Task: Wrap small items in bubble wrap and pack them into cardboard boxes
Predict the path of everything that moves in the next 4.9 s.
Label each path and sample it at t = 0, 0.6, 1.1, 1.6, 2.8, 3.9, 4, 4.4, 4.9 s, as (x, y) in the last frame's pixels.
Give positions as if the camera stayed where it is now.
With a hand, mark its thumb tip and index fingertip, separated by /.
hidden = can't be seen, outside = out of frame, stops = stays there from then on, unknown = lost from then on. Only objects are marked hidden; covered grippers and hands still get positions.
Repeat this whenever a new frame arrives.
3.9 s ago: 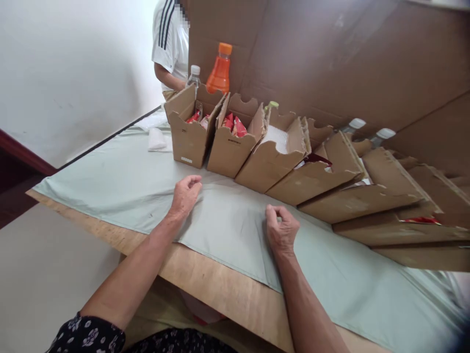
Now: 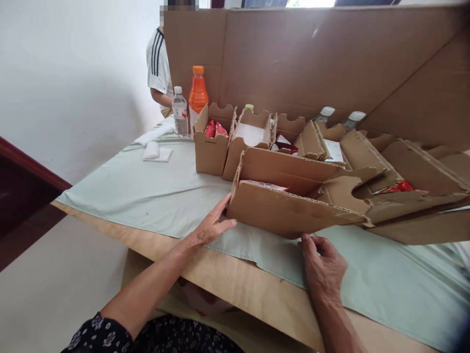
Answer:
bubble wrap sheet: (156, 153) (156, 153) (159, 152) (152, 160) (242, 268) (251, 241) (251, 242) (248, 242) (245, 241)
right hand: (301, 233)/(302, 242) (249, 258)/(244, 239) (235, 282)/(221, 259) (236, 276)/(222, 253) (265, 266)/(254, 262) (304, 254)/(300, 250) (306, 256)/(307, 247) (252, 260)/(246, 253) (260, 238)/(255, 232)

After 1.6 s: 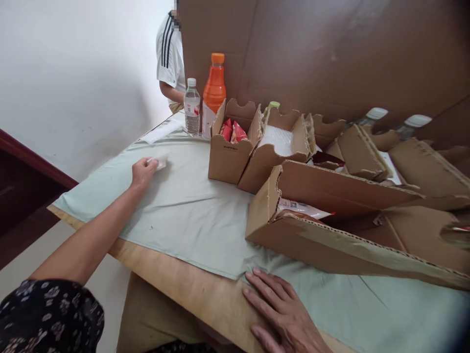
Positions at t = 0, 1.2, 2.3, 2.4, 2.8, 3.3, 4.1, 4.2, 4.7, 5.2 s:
bubble wrap sheet: (159, 162) (282, 330) (286, 294) (284, 293) (279, 285) (274, 282) (287, 314) (281, 320) (283, 339) (280, 330)
left hand: (157, 161)/(157, 161) (236, 302)/(227, 304) (218, 263)/(219, 253) (219, 262)/(218, 243) (217, 260)/(222, 244) (215, 263)/(218, 246) (225, 279)/(227, 287) (225, 285)/(222, 292) (244, 301)/(254, 289) (234, 303)/(239, 278)
right hand: (256, 319)/(239, 289) (301, 322)/(282, 307) (354, 309)/(342, 297) (355, 310)/(352, 293) (278, 302)/(269, 288) (286, 270)/(279, 261) outside/(301, 344) outside (290, 344)/(278, 315) (315, 333)/(305, 313)

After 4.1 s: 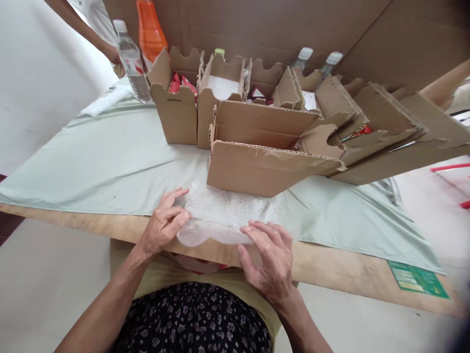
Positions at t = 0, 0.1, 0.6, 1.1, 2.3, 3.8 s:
bubble wrap sheet: (229, 216) (228, 222) (228, 231) (232, 233) (228, 235) (228, 234)
left hand: (187, 211)/(192, 219) (190, 218)/(190, 225) (205, 223)/(213, 214) (201, 230)/(204, 213) (195, 223)/(192, 197) (204, 224)/(208, 208)
right hand: (243, 241)/(239, 231) (236, 254)/(234, 243) (235, 236)/(228, 223) (258, 230)/(254, 222) (245, 209)/(241, 208) (230, 224)/(225, 212)

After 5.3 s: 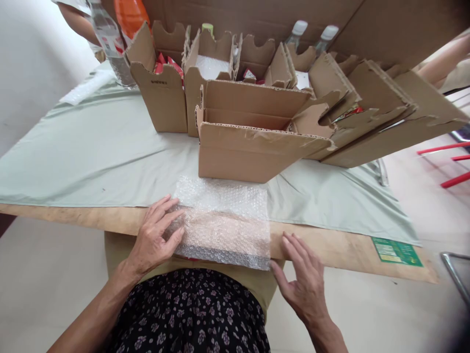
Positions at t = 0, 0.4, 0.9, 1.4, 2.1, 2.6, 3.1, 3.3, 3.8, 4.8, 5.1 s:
bubble wrap sheet: (223, 222) (224, 221) (225, 221) (230, 221) (230, 212) (233, 208) (230, 206) (232, 204) (233, 206) (216, 218) (208, 218)
left hand: (179, 225)/(186, 212) (180, 227)/(186, 215) (179, 258)/(185, 218) (197, 241)/(210, 228) (186, 209)/(186, 211) (188, 197)/(186, 202) (190, 190)/(189, 189) (190, 189)/(189, 180) (192, 193)/(191, 195) (182, 195)/(182, 196) (177, 191)/(176, 193)
right hand: (274, 256)/(280, 236) (268, 253)/(256, 243) (276, 234)/(268, 228) (276, 240)/(270, 237) (272, 223)/(270, 228) (272, 209)/(273, 218) (267, 207)/(269, 213) (267, 205)/(270, 202) (269, 206)/(269, 208) (251, 225)/(249, 225) (236, 231)/(234, 233)

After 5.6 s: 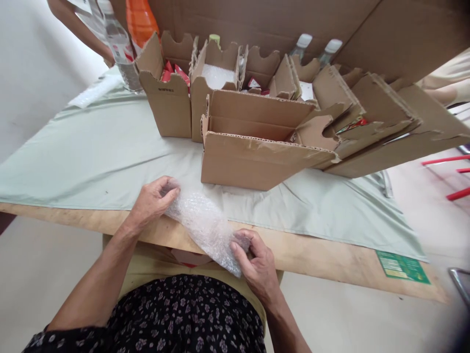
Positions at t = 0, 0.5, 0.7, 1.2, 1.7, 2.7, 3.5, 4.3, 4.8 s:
bubble wrap sheet: (206, 226) (203, 219) (202, 220) (203, 226) (204, 225) (192, 225) (222, 232) (233, 249) (210, 224)
left hand: (178, 189)/(178, 189) (175, 181)/(177, 181) (170, 181)/(170, 174) (186, 208)/(191, 196) (186, 212)/(188, 196) (166, 225)/(167, 202) (180, 229)/(174, 183) (193, 218)/(194, 212) (160, 205)/(155, 201)
right hand: (235, 241)/(234, 236) (233, 239)/(230, 231) (231, 237)/(229, 227) (230, 234)/(226, 224) (228, 226)/(225, 211) (207, 257)/(208, 229) (250, 247)/(236, 244) (277, 251)/(270, 258) (250, 210)/(255, 216)

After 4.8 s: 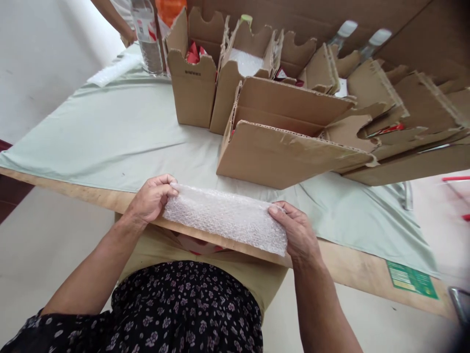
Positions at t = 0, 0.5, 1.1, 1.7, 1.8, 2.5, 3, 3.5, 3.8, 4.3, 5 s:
bubble wrap sheet: (226, 217) (218, 208) (217, 199) (222, 203) (224, 209) (192, 205) (190, 201) (189, 194) (186, 196) (187, 190) (185, 194)
left hand: (178, 193)/(174, 188) (172, 184)/(169, 177) (207, 203)/(208, 183) (184, 192)/(199, 174) (184, 193)/(199, 177) (160, 209)/(182, 192) (175, 217)/(179, 212) (170, 215)/(164, 190) (172, 234)/(183, 216) (177, 207)/(182, 194) (174, 206)/(172, 191)
right hand: (269, 207)/(272, 214) (271, 201)/(271, 208) (224, 214)/(226, 194) (253, 206)/(254, 209) (258, 214)/(259, 216) (184, 251)/(186, 259) (191, 223)/(196, 190) (187, 238)/(182, 220) (192, 223)/(182, 221) (192, 213)/(185, 209) (195, 201)/(189, 197)

